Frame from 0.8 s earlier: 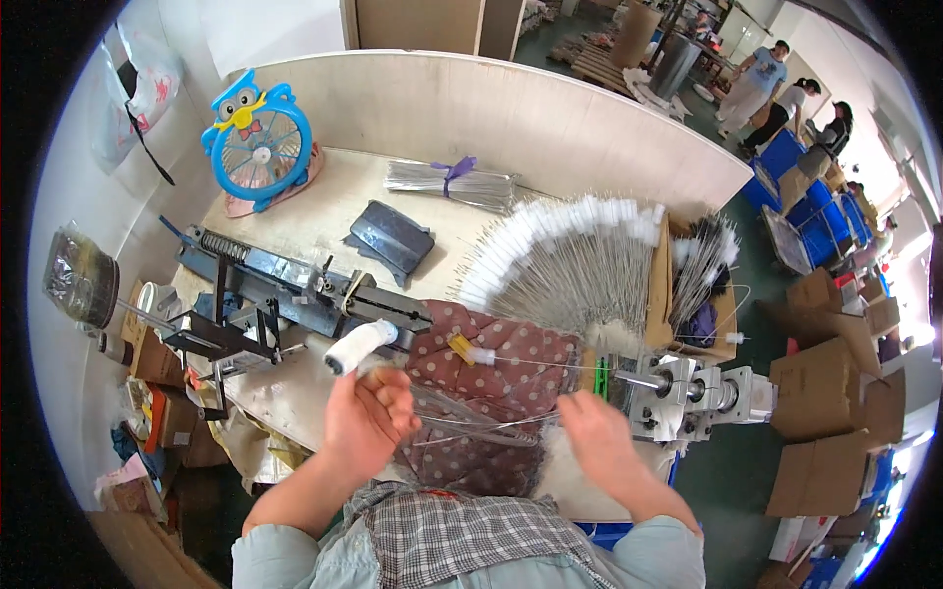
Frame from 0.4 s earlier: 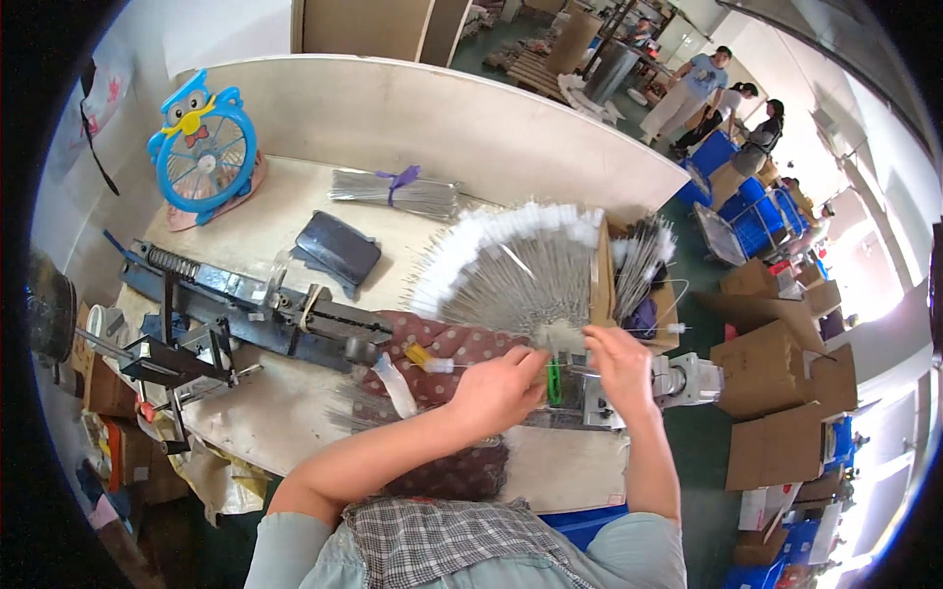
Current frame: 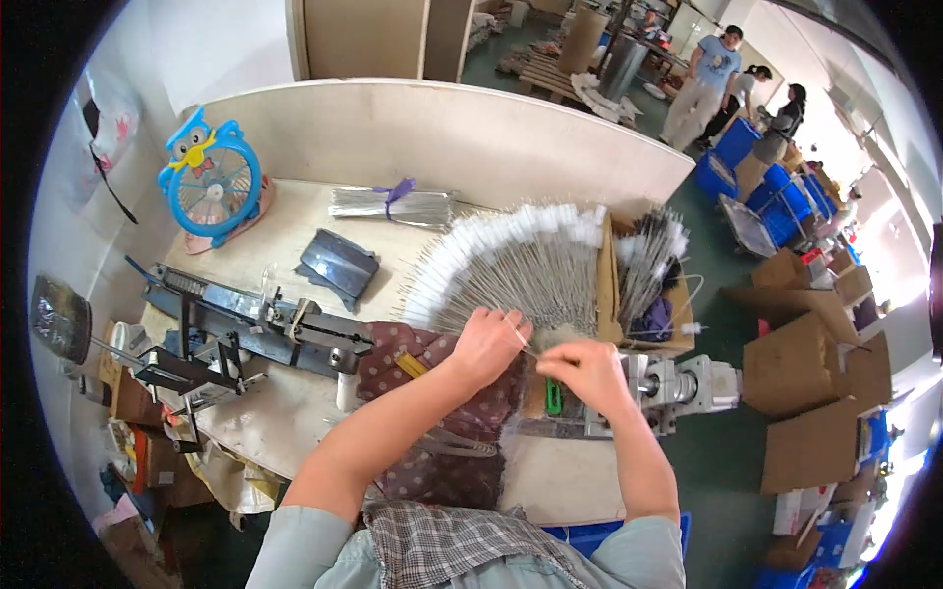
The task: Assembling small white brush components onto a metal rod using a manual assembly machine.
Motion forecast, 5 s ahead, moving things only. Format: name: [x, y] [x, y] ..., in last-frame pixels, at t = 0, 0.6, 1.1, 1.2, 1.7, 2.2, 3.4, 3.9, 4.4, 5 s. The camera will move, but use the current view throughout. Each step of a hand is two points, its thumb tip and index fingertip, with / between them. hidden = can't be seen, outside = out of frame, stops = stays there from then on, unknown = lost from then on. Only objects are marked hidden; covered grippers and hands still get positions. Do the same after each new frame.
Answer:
thin bare metal wire rod: [530, 350] [464, 362] [455, 354] stops
white-wrapped machine lever handle: [346, 390] [291, 365] [389, 393] [389, 393] [381, 391] [381, 391] hidden hidden hidden hidden
small yellow bristle clamp: [411, 365] [411, 365] [411, 365] [411, 365] [417, 376] [424, 393] [418, 338] [413, 350] stops
small tuft of white bristles: hidden hidden hidden hidden hidden [255, 389] [406, 345] stops
left hand: [518, 348]/[518, 337] [299, 367]/[330, 384] [399, 386]/[387, 396] [400, 381]/[399, 385] [356, 385]/[348, 383] [250, 388]/[259, 390] [400, 353]/[411, 359] [376, 347]/[406, 345] [399, 354]/[400, 354] [397, 353]/[402, 349]
right hand: [548, 359]/[549, 353] [384, 348]/[386, 344] [393, 347]/[396, 341] [407, 347]/[406, 336] [422, 383]/[423, 367] [437, 398]/[441, 388] [424, 342]/[424, 332] [407, 363]/[413, 335] [422, 363]/[416, 344] [415, 366]/[404, 340]

